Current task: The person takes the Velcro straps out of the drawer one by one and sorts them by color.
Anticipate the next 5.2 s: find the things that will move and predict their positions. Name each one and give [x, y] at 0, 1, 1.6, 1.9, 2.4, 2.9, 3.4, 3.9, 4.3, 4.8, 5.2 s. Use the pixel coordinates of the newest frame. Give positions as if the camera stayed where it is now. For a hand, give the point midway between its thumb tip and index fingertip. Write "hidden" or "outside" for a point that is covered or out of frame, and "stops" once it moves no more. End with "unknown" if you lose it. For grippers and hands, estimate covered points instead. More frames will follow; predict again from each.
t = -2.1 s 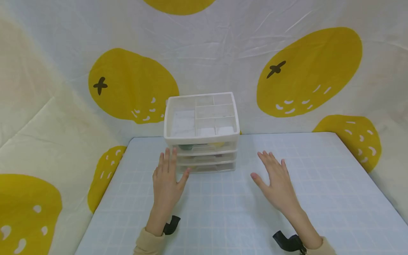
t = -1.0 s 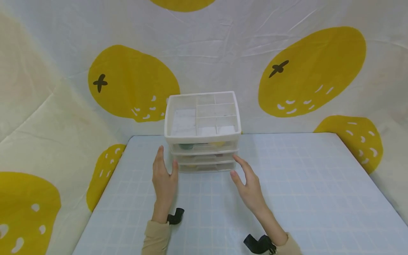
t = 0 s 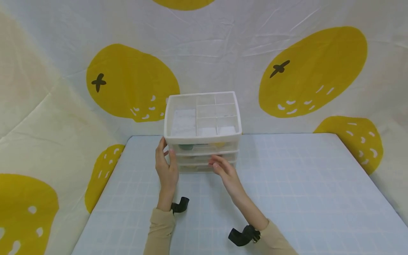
clear plastic drawer: [204, 147] [204, 147] [204, 147] [204, 147] [204, 147] [204, 146] [204, 148] [203, 150] [202, 154] [202, 157] [202, 160]
right hand: [212, 161] [207, 154] [206, 150] [205, 149] [205, 149] [205, 149] [206, 152] [206, 156] [206, 161] [206, 169] [207, 175]

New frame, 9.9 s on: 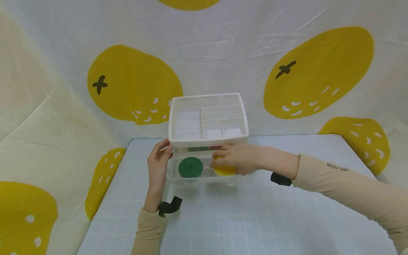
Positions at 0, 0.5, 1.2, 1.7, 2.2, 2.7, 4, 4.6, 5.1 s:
yellow Velcro strap roll: [224, 165] [225, 165] [225, 163] [229, 160] [244, 157] [258, 153] [268, 151] [266, 150] [262, 151]
right hand: [222, 171] [222, 171] [222, 168] [226, 167] [239, 163] [255, 158] [263, 151] [262, 150] [257, 150]

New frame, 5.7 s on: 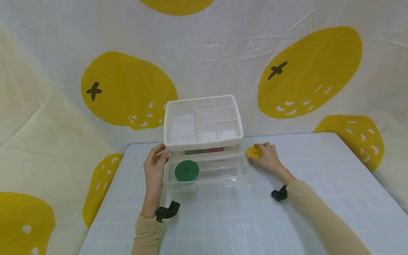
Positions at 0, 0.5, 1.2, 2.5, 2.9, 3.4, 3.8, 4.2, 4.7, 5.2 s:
right hand: [253, 152] [253, 153] [258, 153] [258, 151] [250, 151] [233, 152] [212, 158] [199, 164] [191, 169] [185, 175]

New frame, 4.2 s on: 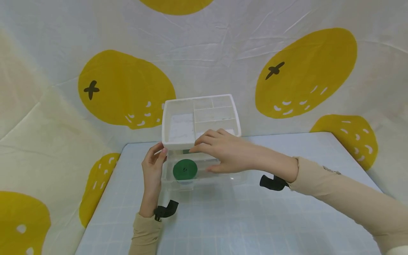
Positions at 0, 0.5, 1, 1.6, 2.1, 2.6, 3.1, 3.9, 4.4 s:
green Velcro strap roll: [185, 169] [185, 169] [185, 169] [185, 169] [183, 171] [183, 171] [183, 169] [200, 164] [220, 157]
right hand: [198, 163] [190, 168] [183, 173] [179, 175] [177, 177] [177, 176] [178, 173] [192, 168] [212, 160]

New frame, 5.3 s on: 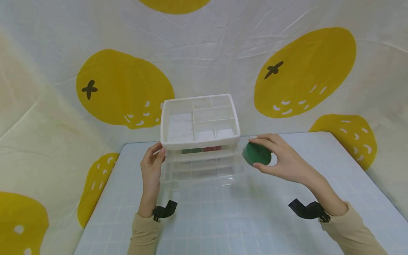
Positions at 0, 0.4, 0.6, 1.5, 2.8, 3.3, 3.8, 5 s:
green Velcro strap roll: [257, 154] [263, 158] [262, 160] [256, 167] stops
right hand: [253, 155] [259, 158] [257, 160] [252, 168] [253, 171] [247, 182] [227, 196] [199, 191]

